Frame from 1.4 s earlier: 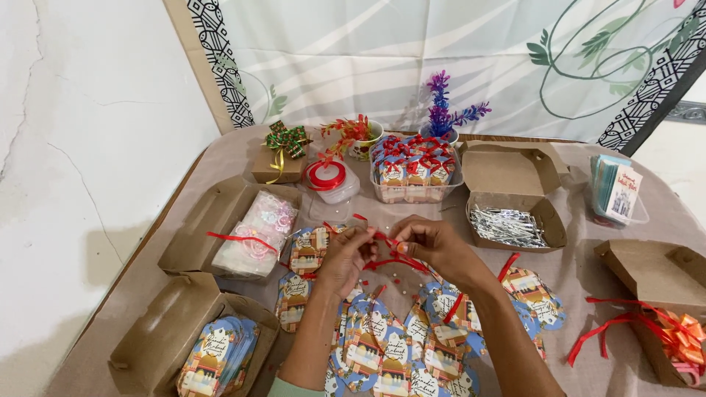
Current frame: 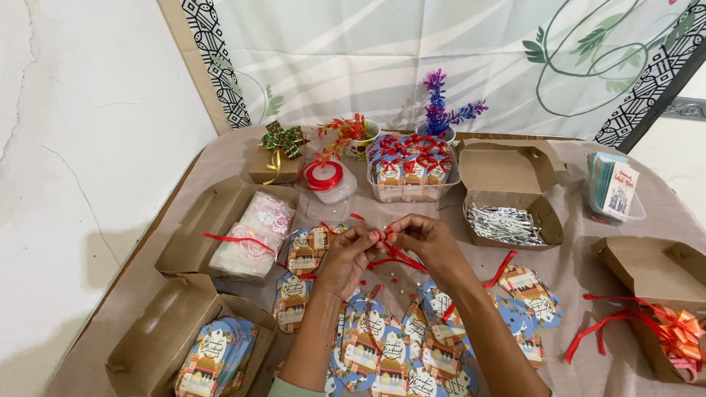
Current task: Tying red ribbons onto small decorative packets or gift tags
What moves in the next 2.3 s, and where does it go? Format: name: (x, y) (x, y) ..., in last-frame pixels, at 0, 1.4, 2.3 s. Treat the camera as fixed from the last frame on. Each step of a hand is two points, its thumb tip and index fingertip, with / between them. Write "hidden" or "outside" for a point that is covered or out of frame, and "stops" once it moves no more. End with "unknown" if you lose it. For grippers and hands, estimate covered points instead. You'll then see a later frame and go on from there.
left hand: (376, 234)/(373, 239) (382, 239)/(379, 233) (386, 248)/(384, 237)

